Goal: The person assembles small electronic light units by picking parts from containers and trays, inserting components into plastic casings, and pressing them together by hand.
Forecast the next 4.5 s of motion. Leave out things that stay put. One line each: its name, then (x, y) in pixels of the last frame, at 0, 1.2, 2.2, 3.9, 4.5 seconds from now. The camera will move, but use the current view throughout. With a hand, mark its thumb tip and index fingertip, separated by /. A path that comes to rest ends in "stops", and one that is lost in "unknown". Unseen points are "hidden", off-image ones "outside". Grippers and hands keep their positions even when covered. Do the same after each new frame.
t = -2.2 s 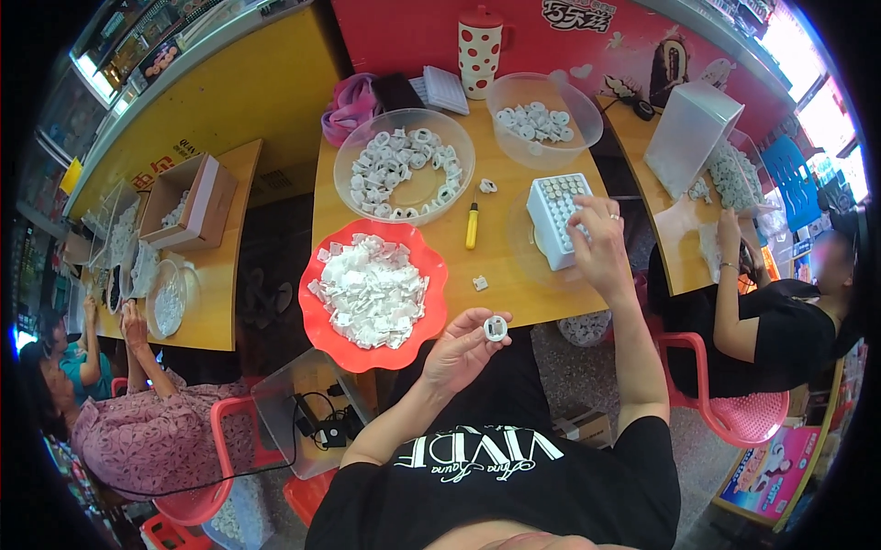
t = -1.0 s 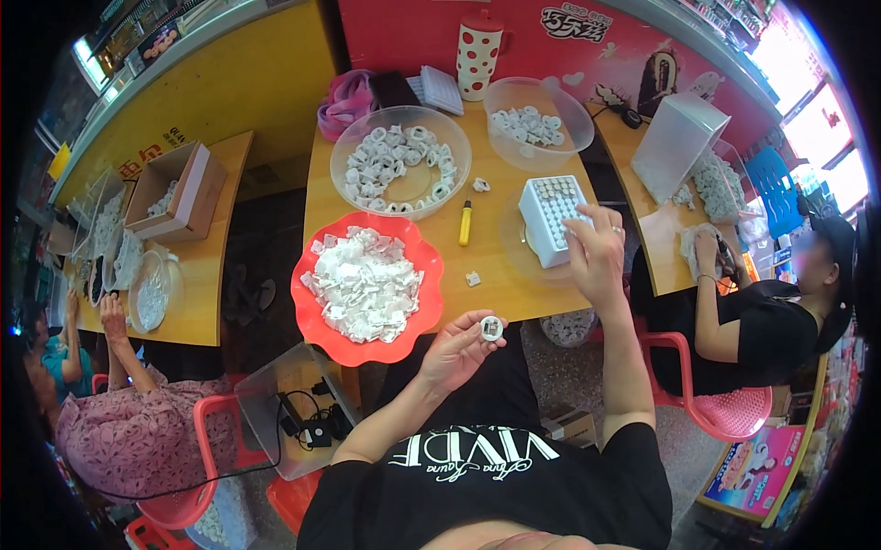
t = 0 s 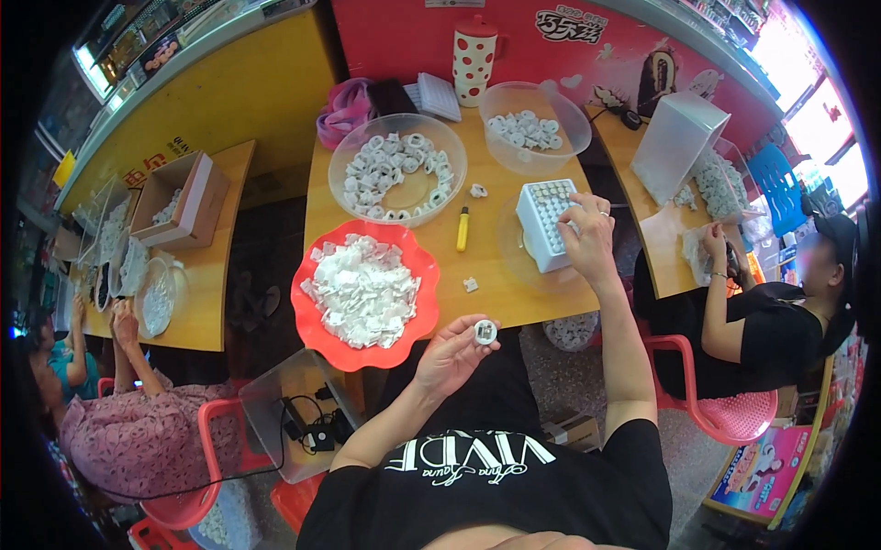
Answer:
round white plastic casing: (486, 331) (483, 346) (463, 354) (470, 353) (473, 348)
left hand: (468, 328)/(484, 317) (474, 341)/(489, 333) (464, 353)/(468, 345) (457, 349)/(474, 345) (471, 351)/(481, 336)
right hand: (563, 227)/(565, 221) (494, 348)/(495, 346) (478, 296)/(478, 290) (481, 355)/(479, 342) (485, 355)/(481, 344)

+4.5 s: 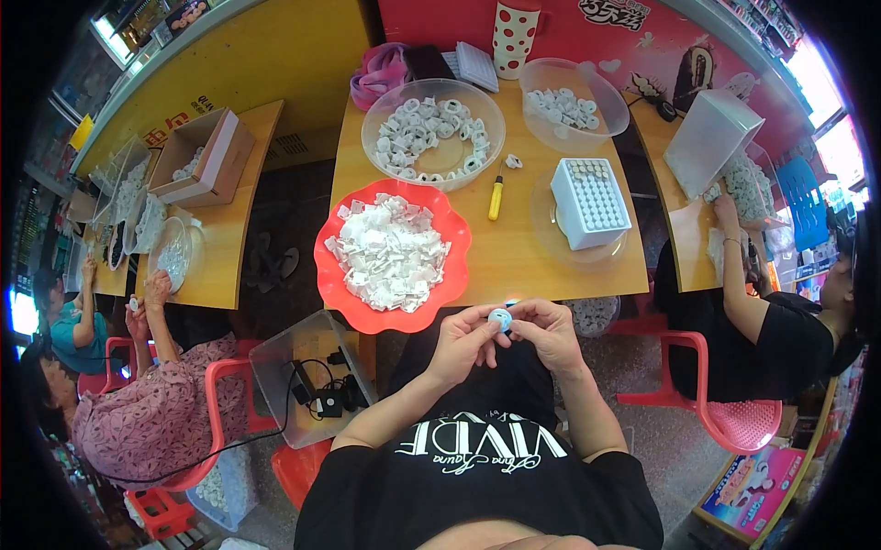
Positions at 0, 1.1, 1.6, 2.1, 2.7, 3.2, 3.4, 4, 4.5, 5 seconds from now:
round white plastic casing: (500, 320) (502, 326) (506, 333) (515, 336) hidden hidden hidden hidden hidden hidden
round white plastic casing: hidden hidden hidden hidden hidden hidden hidden (470, 179) (491, 263) (483, 268)
round white plastic casing: hidden hidden hidden hidden hidden hidden hidden (450, 156) (482, 223) (482, 223)
round white plastic casing: hidden hidden hidden hidden hidden hidden hidden (481, 158) (505, 242) (494, 239)
left hand: (497, 323)/(508, 308) (501, 328)/(509, 311) (501, 340)/(499, 324) (503, 351)/(502, 324) (512, 361)/(516, 344) (511, 361)/(516, 344) (511, 360)/(516, 344) (509, 359)/(514, 344) (506, 358)/(512, 343) (502, 359)/(507, 347)
right hand: (511, 329)/(509, 317) (510, 328)/(511, 325) (514, 331)/(516, 330) (531, 331)/(530, 327) (474, 197)/(467, 183) (424, 154)/(418, 138) (409, 171)/(405, 151) (475, 170)/(476, 158) (499, 251)/(509, 232) (483, 281)/(490, 261)

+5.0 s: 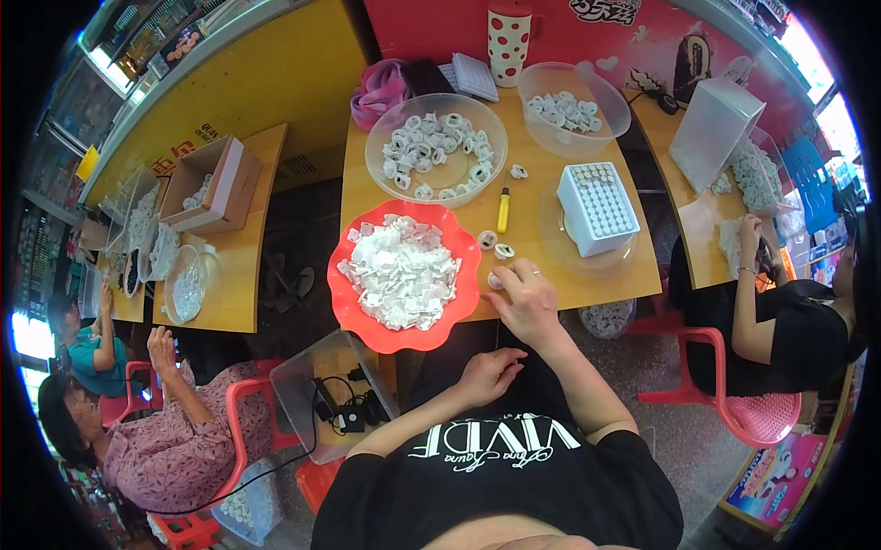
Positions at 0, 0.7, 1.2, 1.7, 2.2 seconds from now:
round white plastic casing: (494, 280) (537, 332) (532, 327) (521, 321) (520, 323)
left hand: (519, 368)/(523, 356) (520, 340)/(532, 313) (520, 335)/(531, 311) (507, 321)/(527, 307) (504, 321)/(523, 307)
right hand: (496, 294)/(501, 274) (551, 317)/(545, 318) (545, 320)/(544, 322) (602, 233)/(601, 230) (604, 203)/(600, 195)

